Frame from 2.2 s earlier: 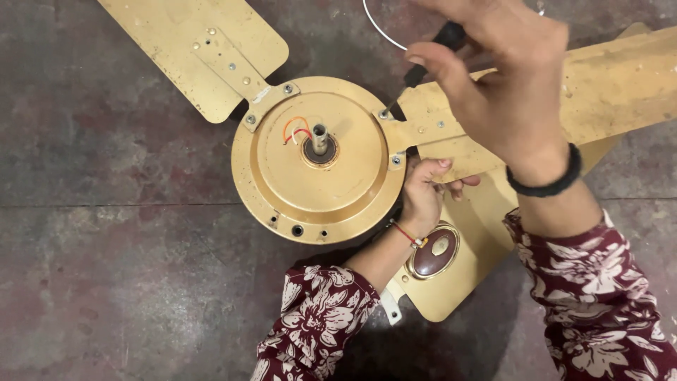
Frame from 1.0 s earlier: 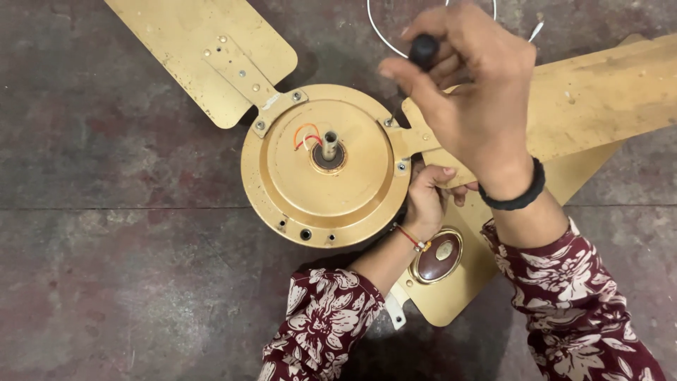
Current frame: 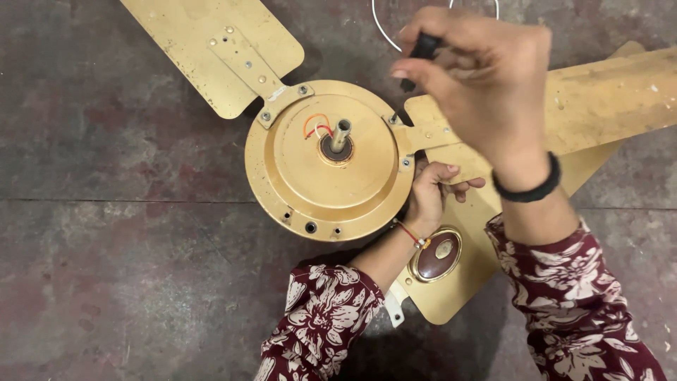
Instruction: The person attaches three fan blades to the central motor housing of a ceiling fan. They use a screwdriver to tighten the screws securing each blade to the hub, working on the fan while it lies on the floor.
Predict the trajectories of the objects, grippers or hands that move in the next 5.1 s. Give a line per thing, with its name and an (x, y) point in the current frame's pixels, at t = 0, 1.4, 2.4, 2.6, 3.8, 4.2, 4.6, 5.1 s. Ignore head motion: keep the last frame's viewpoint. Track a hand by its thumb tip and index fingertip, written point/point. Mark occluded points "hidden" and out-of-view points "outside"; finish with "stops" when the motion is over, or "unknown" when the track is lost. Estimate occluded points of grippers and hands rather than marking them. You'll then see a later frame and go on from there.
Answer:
black-handled screwdriver: (415, 69) (445, 184) (449, 183) (449, 185) (434, 157) (431, 152) (432, 148) (427, 147)
small silver screw: hidden hidden (427, 174) (425, 174) (404, 143) (401, 145) stops
left hand: (447, 168)/(461, 171) (408, 195)/(395, 168) (414, 200)/(409, 163) (413, 200)/(409, 163) (425, 208)/(409, 165) (427, 208)/(410, 163) (423, 211)/(414, 164) (431, 210)/(432, 192)
right hand: (395, 67)/(405, 39) (419, 191)/(408, 146) (441, 182)/(434, 165) (439, 185)/(426, 164) (411, 150)/(402, 134) (409, 151)/(403, 138) (406, 145)/(401, 134) (395, 144)/(409, 139)

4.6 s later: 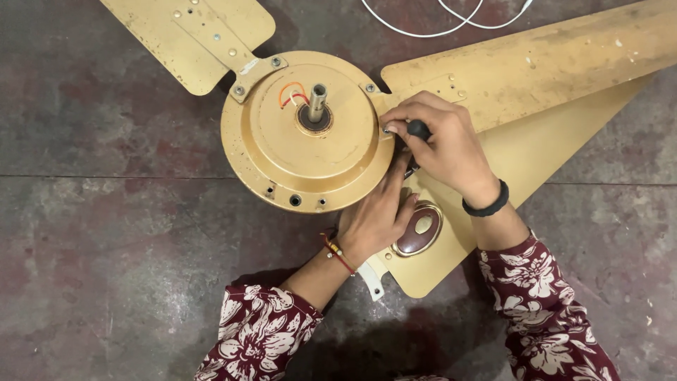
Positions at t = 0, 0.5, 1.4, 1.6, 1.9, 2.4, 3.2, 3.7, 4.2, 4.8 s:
black-handled screwdriver: (421, 131) (417, 129) (452, 82) (453, 82) (442, 87) (431, 101) (437, 106) (445, 113) (443, 102) (432, 113)
small silver screw: (386, 129) (384, 128) (381, 134) (383, 136) (380, 142) (380, 145) hidden hidden hidden hidden
left hand: (414, 196)/(404, 147) (420, 198)/(420, 179) (360, 124)/(393, 99) (366, 129)/(389, 97) (375, 146)/(395, 116) (377, 146)/(396, 117) (401, 141)/(403, 125) (398, 138)/(402, 125) (408, 143)/(406, 118) (403, 141)/(406, 110)
right hand: (393, 127)/(386, 116) (382, 127)/(397, 121) (472, 62)/(489, 27) (472, 63)/(489, 28) (447, 71)/(475, 32) (435, 93)/(454, 49) (449, 92)/(469, 65) (454, 99)/(472, 64) (456, 85)/(463, 52) (423, 120)/(434, 83)

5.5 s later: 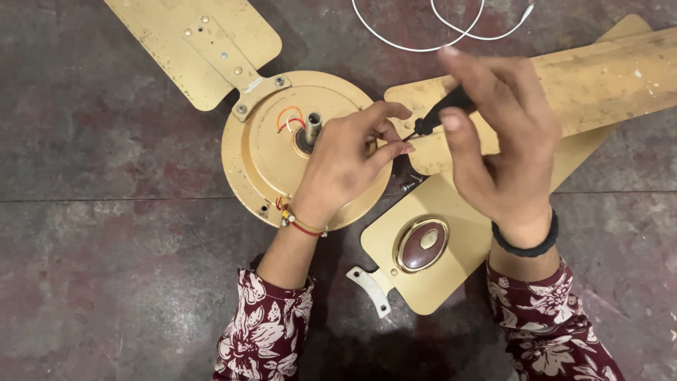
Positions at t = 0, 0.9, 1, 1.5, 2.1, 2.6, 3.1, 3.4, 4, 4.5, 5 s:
black-handled screwdriver: (438, 114) (434, 109) (430, 121) (433, 124) (432, 118) (488, 164) (399, 200) (398, 194) (397, 178) (444, 186) (603, 231)
gold ceiling fan motor with two blades: (309, 149) (309, 149) (309, 149) (309, 149) (309, 149) (309, 149) (320, 146) (318, 139) (324, 113) (326, 119) (326, 119)
gold fan blade with oval ornament: (520, 165) (520, 165) (520, 165) (520, 165) (520, 165) (520, 165) (520, 165) (520, 165) (520, 165) (524, 165) (540, 194)
left hand: (410, 147)/(406, 115) (412, 155)/(403, 92) (415, 151)/(404, 89) (402, 149)/(407, 95) (401, 149)/(407, 98) (399, 151)/(396, 113) (348, 230)/(332, 173) (354, 221)/(333, 166) (354, 191)/(323, 143) (427, 215)/(409, 196) (421, 210)/(412, 207)
right hand: (449, 108)/(453, 64) (442, 119)/(448, 70) (447, 119)/(445, 76) (445, 111)/(460, 87) (428, 114)/(443, 78) (455, 148)/(482, 122) (380, 213)/(362, 168) (384, 198)/(361, 159) (390, 178)/(377, 146) (428, 167)/(428, 156) (615, 186)/(622, 180)

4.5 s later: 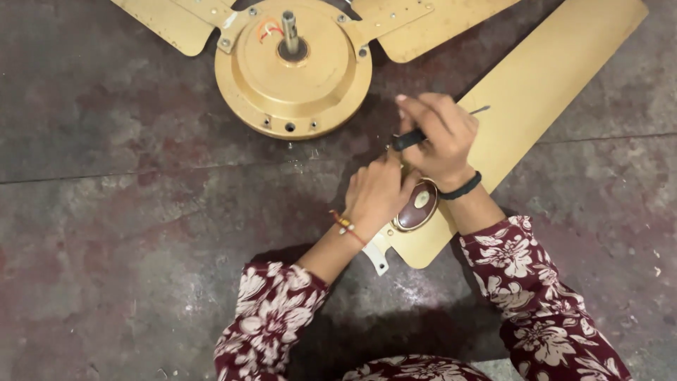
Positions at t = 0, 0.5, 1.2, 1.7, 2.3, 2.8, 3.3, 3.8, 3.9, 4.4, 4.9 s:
black-handled screwdriver: (425, 132) (579, 147) (423, 175) (362, 268) (369, 260) (364, 239) (355, 234) (385, 155) (385, 157) (376, 153) (383, 149)
gold fan blade with oval ornament: (513, 114) (529, 138) (327, 27) (108, 217) (261, 361) (283, 329) (282, 325) (296, 314) (296, 311) (287, 310) (286, 307)
left hand: (416, 171)/(398, 155) (405, 160)/(399, 160) (290, 108)/(300, 99) (356, 333)/(340, 293) (290, 206)/(267, 171) (286, 158)/(276, 167) (274, 157)/(270, 162) (274, 154)/(263, 159) (273, 153)/(261, 158) (265, 152)/(244, 139) (275, 151)/(258, 140)
right hand: (409, 115)/(405, 101) (585, 98)/(593, 92) (381, 158)/(390, 125) (339, 252)/(312, 231) (339, 304)/(325, 307) (327, 252)/(333, 257) (337, 231)/(323, 229) (332, 168)/(341, 148) (337, 164)/(337, 146) (354, 162)/(327, 140) (342, 160)/(323, 148)

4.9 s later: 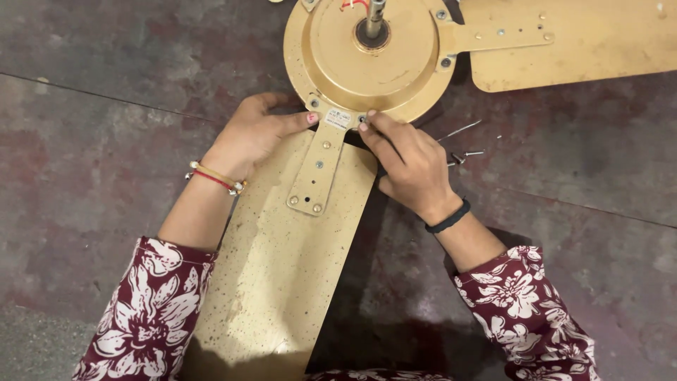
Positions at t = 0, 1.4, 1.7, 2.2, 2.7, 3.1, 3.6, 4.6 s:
black-handled screwdriver: (428, 144) (498, 170) (468, 173) (374, 154) (377, 146) (381, 135) (374, 112) (368, 103)
gold fan blade with oval ornament: (277, 280) (279, 279) (289, 283) (292, 282) (300, 279) (290, 279) stops
small silver screw: hidden (451, 163) (439, 163) (340, 127) (346, 117) (351, 115) (338, 100) (332, 104)
left hand: (315, 115)/(302, 104) (316, 115)/(310, 99) (322, 118)/(317, 99) (323, 118)/(324, 102) (316, 121)/(320, 128) (309, 114)/(324, 127) stops
right hand: (381, 146)/(364, 124) (480, 170)/(464, 147) (449, 169)/(436, 152) (346, 132)/(346, 119) (349, 129)/(352, 114) (351, 120)/(354, 106) (365, 112)/(337, 89) (349, 113)/(333, 87)

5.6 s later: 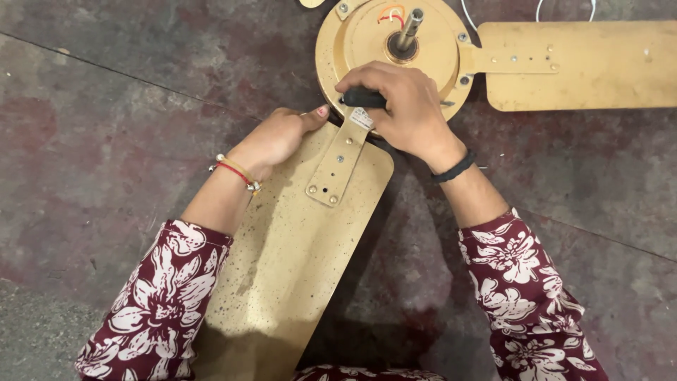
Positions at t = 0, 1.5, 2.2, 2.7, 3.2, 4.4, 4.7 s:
black-handled screwdriver: (379, 99) (369, 95) (366, 93) (417, 132) (370, 100) (371, 92) (372, 87)
gold fan blade with oval ornament: (281, 265) (285, 260) (288, 259) (289, 258) (293, 261) (300, 267) (287, 260)
left hand: (326, 107)/(330, 136) (327, 104)/(328, 135) (327, 100)/(324, 131) (326, 100)/(329, 135) (327, 103)/(329, 136) (325, 152)/(336, 142) (321, 147)/(322, 137)
right hand: (370, 106)/(344, 87) (335, 105)/(356, 95) (332, 107)/(351, 82) (389, 112)/(383, 95) (356, 110)/(336, 98) (345, 120)/(336, 99) (353, 108)/(334, 93)

